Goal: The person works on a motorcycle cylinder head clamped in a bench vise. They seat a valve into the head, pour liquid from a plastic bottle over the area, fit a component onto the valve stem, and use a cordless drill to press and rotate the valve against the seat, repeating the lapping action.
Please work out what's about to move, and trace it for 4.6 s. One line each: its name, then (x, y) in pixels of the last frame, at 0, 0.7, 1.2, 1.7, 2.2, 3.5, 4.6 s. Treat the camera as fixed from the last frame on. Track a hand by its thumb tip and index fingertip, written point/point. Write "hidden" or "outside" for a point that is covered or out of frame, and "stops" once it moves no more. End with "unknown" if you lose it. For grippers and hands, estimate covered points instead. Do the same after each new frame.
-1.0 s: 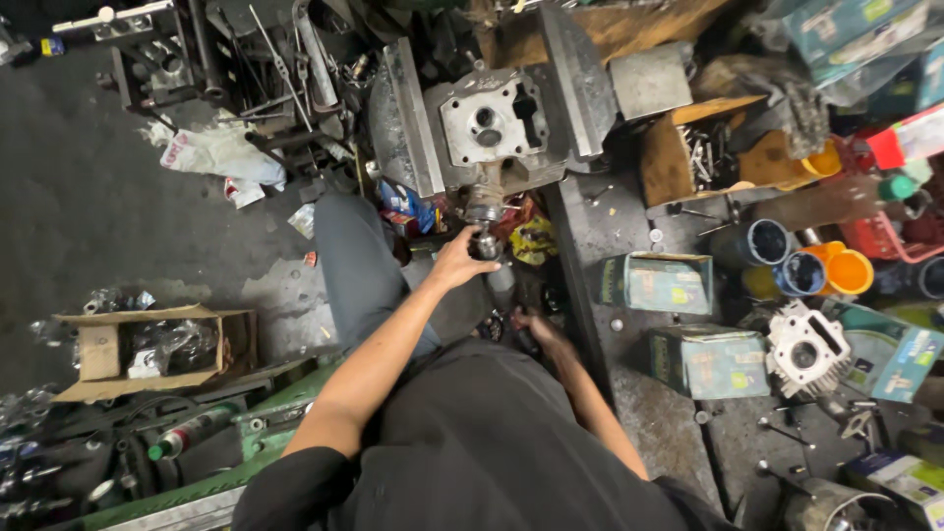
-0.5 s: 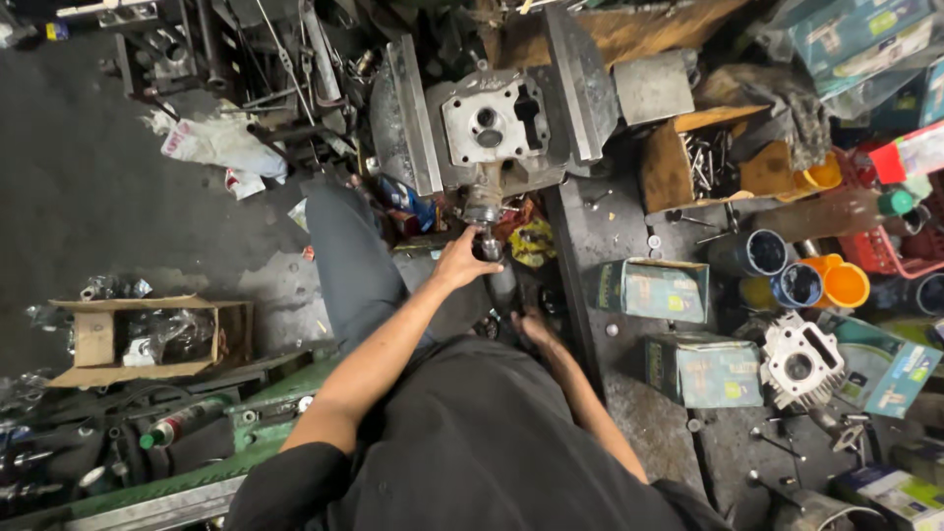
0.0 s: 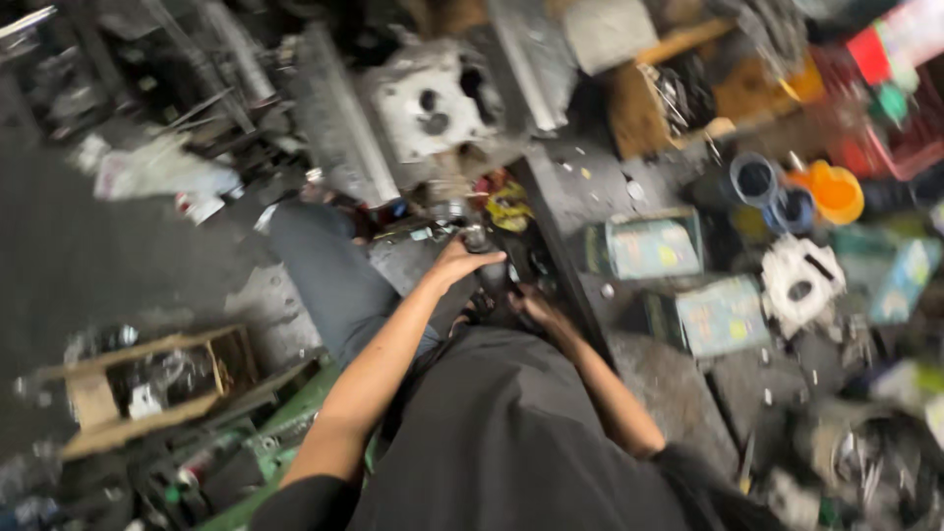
left hand: (506, 253)/(485, 231) (494, 255)/(483, 253) (494, 257)/(480, 250) (497, 255)/(483, 250) (511, 245)/(491, 231) (511, 249)/(501, 232) (507, 251)/(494, 242)
right hand: (495, 282)/(496, 294) (687, 279)/(680, 254) (761, 232)/(783, 228) (750, 217)/(786, 200) (446, 178)/(447, 129) (448, 156)/(456, 101) (501, 297)/(505, 268)

